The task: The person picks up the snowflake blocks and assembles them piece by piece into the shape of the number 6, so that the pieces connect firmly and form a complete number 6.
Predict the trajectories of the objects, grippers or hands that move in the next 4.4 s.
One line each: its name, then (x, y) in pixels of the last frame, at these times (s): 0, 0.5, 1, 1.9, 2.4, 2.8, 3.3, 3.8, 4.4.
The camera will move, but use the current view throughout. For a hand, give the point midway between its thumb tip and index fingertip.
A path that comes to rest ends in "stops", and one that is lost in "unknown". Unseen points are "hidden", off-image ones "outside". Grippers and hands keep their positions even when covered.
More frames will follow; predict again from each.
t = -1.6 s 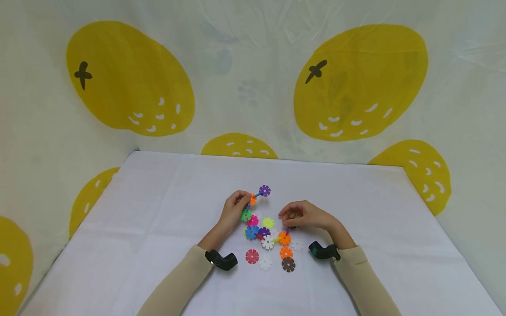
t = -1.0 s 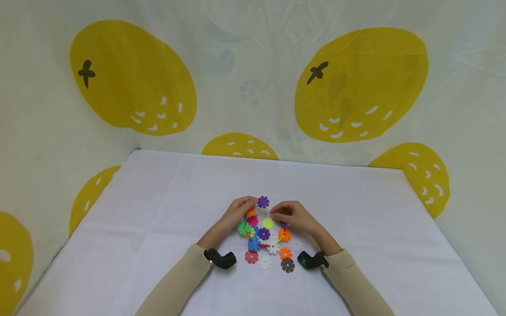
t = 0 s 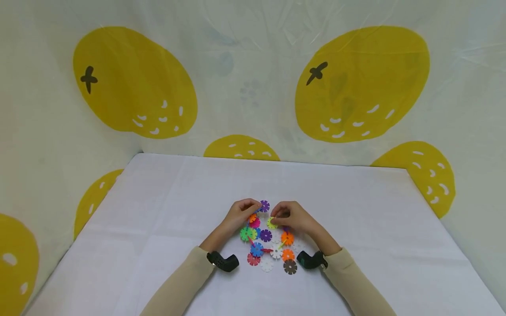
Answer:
yellow snowflake block: (271, 223) (273, 213) stops
right hand: (276, 220) (279, 210) (279, 206) (276, 210) (283, 211) (286, 224) (286, 217) (283, 214) (281, 214)

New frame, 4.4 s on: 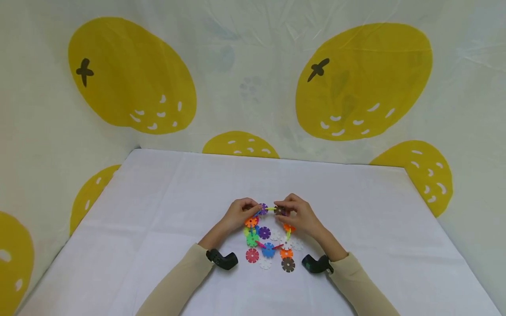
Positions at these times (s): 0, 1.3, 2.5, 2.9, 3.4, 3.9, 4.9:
multicolored snowflake block assembly: (270, 229) (266, 215) (267, 216) (267, 216) (269, 221) (271, 224) (270, 228)
yellow snowflake block: (271, 209) (262, 195) (264, 197) (264, 196) (268, 200) (270, 204) (271, 208)
white snowflake block: (297, 246) (297, 246) (295, 224) (296, 201) (289, 192) (273, 197) (269, 203)
left hand: (265, 210) (257, 197) (260, 199) (259, 199) (263, 201) (265, 204) (267, 206)
right hand: (280, 212) (295, 234) (299, 224) (301, 202) (295, 192) (280, 196) (276, 201)

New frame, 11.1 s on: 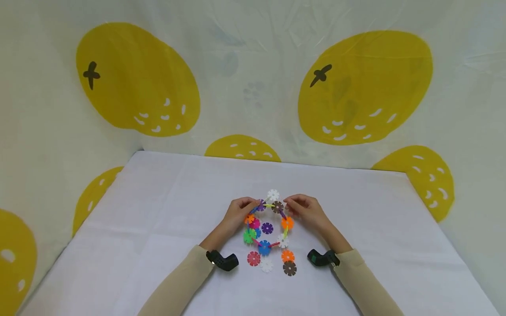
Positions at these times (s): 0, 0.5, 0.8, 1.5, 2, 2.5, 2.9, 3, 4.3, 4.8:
orange snowflake block: (288, 256) (288, 256) (288, 256) (290, 256) (293, 239) (296, 216) (295, 203) (293, 202) (283, 199) (283, 199)
right hand: (291, 203) (295, 239) (294, 252) (297, 255) (301, 238) (304, 216) (302, 203) (300, 201) (292, 199) (291, 200)

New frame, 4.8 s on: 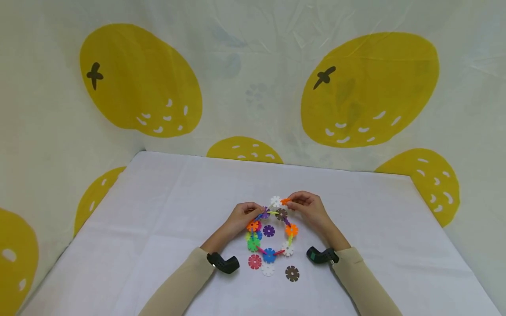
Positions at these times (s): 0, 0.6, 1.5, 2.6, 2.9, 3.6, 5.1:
yellow snowflake block: (274, 213) (274, 214) (272, 213) (265, 217) (264, 214) stops
white snowflake block: (276, 202) (276, 203) (271, 201) (262, 203) (260, 202) stops
orange snowflake block: (285, 201) (286, 202) (279, 198) (270, 199) (267, 198) stops
brown snowflake block: (293, 273) (293, 273) (293, 273) (293, 273) (293, 273) (293, 273) (296, 260)
left hand: (269, 211) (270, 213) (269, 206) (266, 205) (264, 203) stops
right hand: (293, 202) (291, 204) (286, 199) (297, 219) (302, 233) (301, 270) (301, 258)

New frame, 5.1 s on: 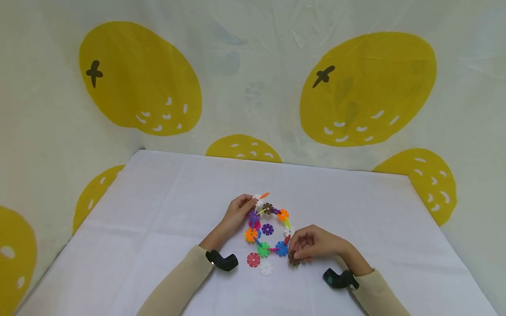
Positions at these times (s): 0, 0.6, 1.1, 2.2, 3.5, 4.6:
brown snowflake block: (294, 258) (286, 215) (281, 200) (274, 195) (273, 194) (267, 190)
right hand: (300, 256) (292, 214) (289, 197) (283, 193) (292, 200) (286, 256)

